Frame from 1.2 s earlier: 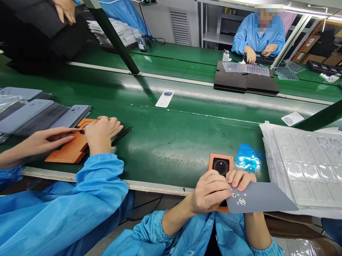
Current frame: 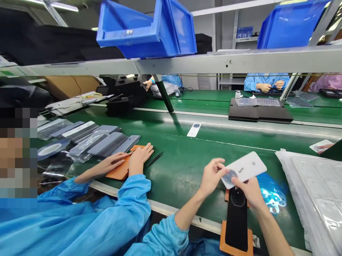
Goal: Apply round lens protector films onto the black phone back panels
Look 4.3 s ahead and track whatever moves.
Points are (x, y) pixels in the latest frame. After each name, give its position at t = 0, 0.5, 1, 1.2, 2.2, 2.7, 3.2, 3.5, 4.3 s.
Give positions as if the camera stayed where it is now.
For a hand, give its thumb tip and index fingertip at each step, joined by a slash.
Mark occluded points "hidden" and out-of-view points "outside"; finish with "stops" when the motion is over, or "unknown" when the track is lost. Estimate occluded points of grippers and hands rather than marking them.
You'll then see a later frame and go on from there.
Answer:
white phone back panel with grey inner side: (244, 169) (270, 143) stops
white phone back panel with grey inner side: (194, 129) (200, 127) (206, 125) (209, 125) (206, 152) stops
orange jig with black phone-shaped insert: (237, 219) (237, 219) (237, 219) (237, 219) (237, 219) (238, 217) (249, 212) (250, 208) (250, 208)
left hand: (227, 167)/(224, 162) (206, 132)/(197, 127) unknown
right hand: (233, 176)/(234, 174) (245, 186)/(244, 181) (266, 199)/(265, 194) (245, 191)/(249, 190) (250, 229)/(263, 247) (240, 253)/outside (264, 232)/(264, 235) (273, 243)/(278, 230) (255, 203)/(263, 205)

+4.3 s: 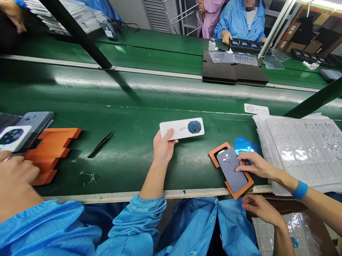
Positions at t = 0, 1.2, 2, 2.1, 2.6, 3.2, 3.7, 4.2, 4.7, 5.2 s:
white phone back panel with grey inner side: (182, 129) (182, 131) (181, 131) (181, 131) (179, 133) (185, 134) (208, 155) (206, 159) (220, 162) (222, 166)
orange jig with black phone-shaped insert: (231, 171) (231, 171) (231, 171) (231, 171) (231, 171) (220, 165) (220, 162) stops
left hand: (175, 129)/(171, 126) (175, 129)/(171, 128) (174, 129)/(171, 128) (175, 129)/(171, 128) (171, 128)/(169, 127) (188, 136)/(184, 131) (217, 160)/(211, 154) (215, 160)/(215, 161) (220, 169)/(225, 159) (223, 174)/(227, 158)
right hand: (236, 167)/(242, 166) (223, 177)/(219, 156) (223, 172)/(231, 163) (223, 170)/(231, 161) (241, 204)/(238, 200) (224, 188)/(227, 172) (233, 175)/(232, 167) (225, 167)/(223, 164) (227, 162)/(224, 160) (228, 160)/(225, 158)

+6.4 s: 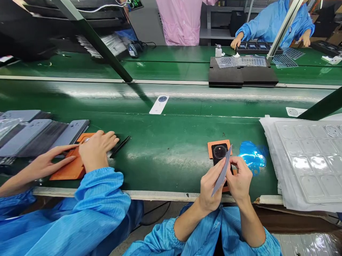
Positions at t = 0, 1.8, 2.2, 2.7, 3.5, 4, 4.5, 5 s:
white phone back panel with grey inner side: (222, 171) (181, 154) (180, 153) (178, 149) (225, 162) (225, 164) (225, 169) (224, 168)
round lens protector with white backing: hidden (328, 147) (218, 150) (219, 152) hidden hidden hidden hidden
left hand: (223, 179)/(226, 162) (181, 151)/(181, 148) (173, 155)/(177, 150) (170, 150)/(176, 145) (216, 164)/(223, 160) (216, 165)/(218, 156) (215, 167)/(219, 158) (215, 175)/(221, 161)
right hand: (228, 162)/(226, 164) (331, 148)/(332, 148) (222, 157)/(214, 153) (220, 159)/(215, 156) (234, 163)/(223, 157) (231, 159)/(221, 152) (232, 167)/(222, 155) (231, 171)/(223, 159)

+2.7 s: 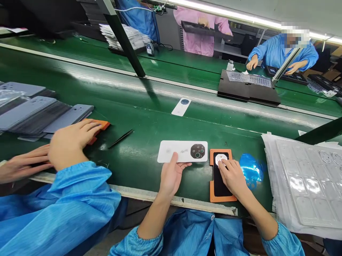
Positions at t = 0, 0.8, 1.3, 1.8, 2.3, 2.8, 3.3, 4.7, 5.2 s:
white phone back panel with grey inner side: (183, 151) (228, 173) (226, 173) (226, 180) (225, 180) (255, 189) (255, 182) (271, 128) (271, 128)
white phone back panel with grey inner side: (181, 107) (181, 107) (181, 107) (181, 107) (181, 107) (181, 107) (181, 107) (208, 127) (204, 153)
round blue peel-off film: hidden hidden hidden hidden hidden hidden hidden (204, 138) (207, 159)
left hand: (178, 151)/(182, 147) (218, 172)/(225, 169) (216, 173)/(219, 164) (215, 175)/(220, 167) (214, 183)/(222, 169) (230, 186)/(231, 185) (227, 179)/(227, 181) (197, 115)/(196, 115) (210, 158)/(210, 153)
right hand: (221, 167)/(216, 164) (235, 174)/(226, 166) (231, 170)/(223, 161) (231, 177)/(223, 164) (230, 181)/(223, 168) (248, 182)/(241, 179) (236, 178)/(238, 177) unknown

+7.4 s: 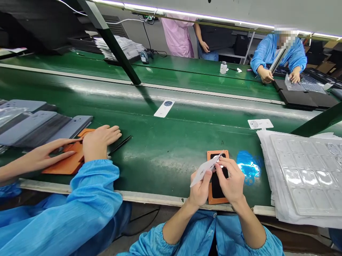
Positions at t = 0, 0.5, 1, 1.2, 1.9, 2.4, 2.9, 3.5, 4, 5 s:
white phone back panel with grey inner side: (206, 170) (215, 173) (217, 174) (212, 166) (221, 172) (223, 173) (223, 172) (221, 174) (222, 177) (241, 185)
round blue peel-off film: hidden hidden hidden (223, 159) (233, 172) (236, 169) hidden hidden hidden hidden
left hand: (212, 171)/(215, 163) (218, 177)/(220, 162) (219, 177)/(222, 162) (213, 168)/(216, 160) (212, 174)/(220, 166) (214, 174)/(221, 168) (211, 172)/(218, 165) (210, 178)/(217, 169) (211, 182)/(218, 168) (230, 189)/(231, 190)
right hand: (219, 165)/(215, 164) (221, 166)/(217, 163) (222, 164)/(218, 165) (226, 163)/(224, 164) (241, 172)/(235, 166) (239, 176)/(234, 165) (228, 168)/(220, 162) (231, 179)/(221, 168) (229, 182)/(220, 169) (243, 184)/(235, 180)

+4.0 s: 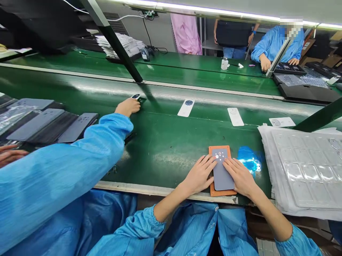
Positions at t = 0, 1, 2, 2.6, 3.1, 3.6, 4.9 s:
white phone back panel with grey inner side: (223, 170) (240, 176) (234, 106) stops
white phone back panel with grey inner side: (186, 108) (186, 108) (186, 108) (208, 98) (274, 134) (230, 159) (219, 155)
round lens protector with white backing: hidden hidden hidden hidden outside hidden (219, 157)
round blue peel-off film: hidden hidden (198, 103) (203, 100) (204, 142) (212, 173) hidden
left hand: (212, 176)/(219, 162) (231, 181)/(231, 182) (195, 121)/(191, 117) (205, 107)/(196, 107) (203, 130)/(205, 127) (214, 163)/(213, 160) (217, 160)/(220, 154)
right hand: (231, 175)/(222, 163) (243, 176)/(236, 173) (217, 122)/(218, 120) (242, 156)/(241, 143) outside unknown

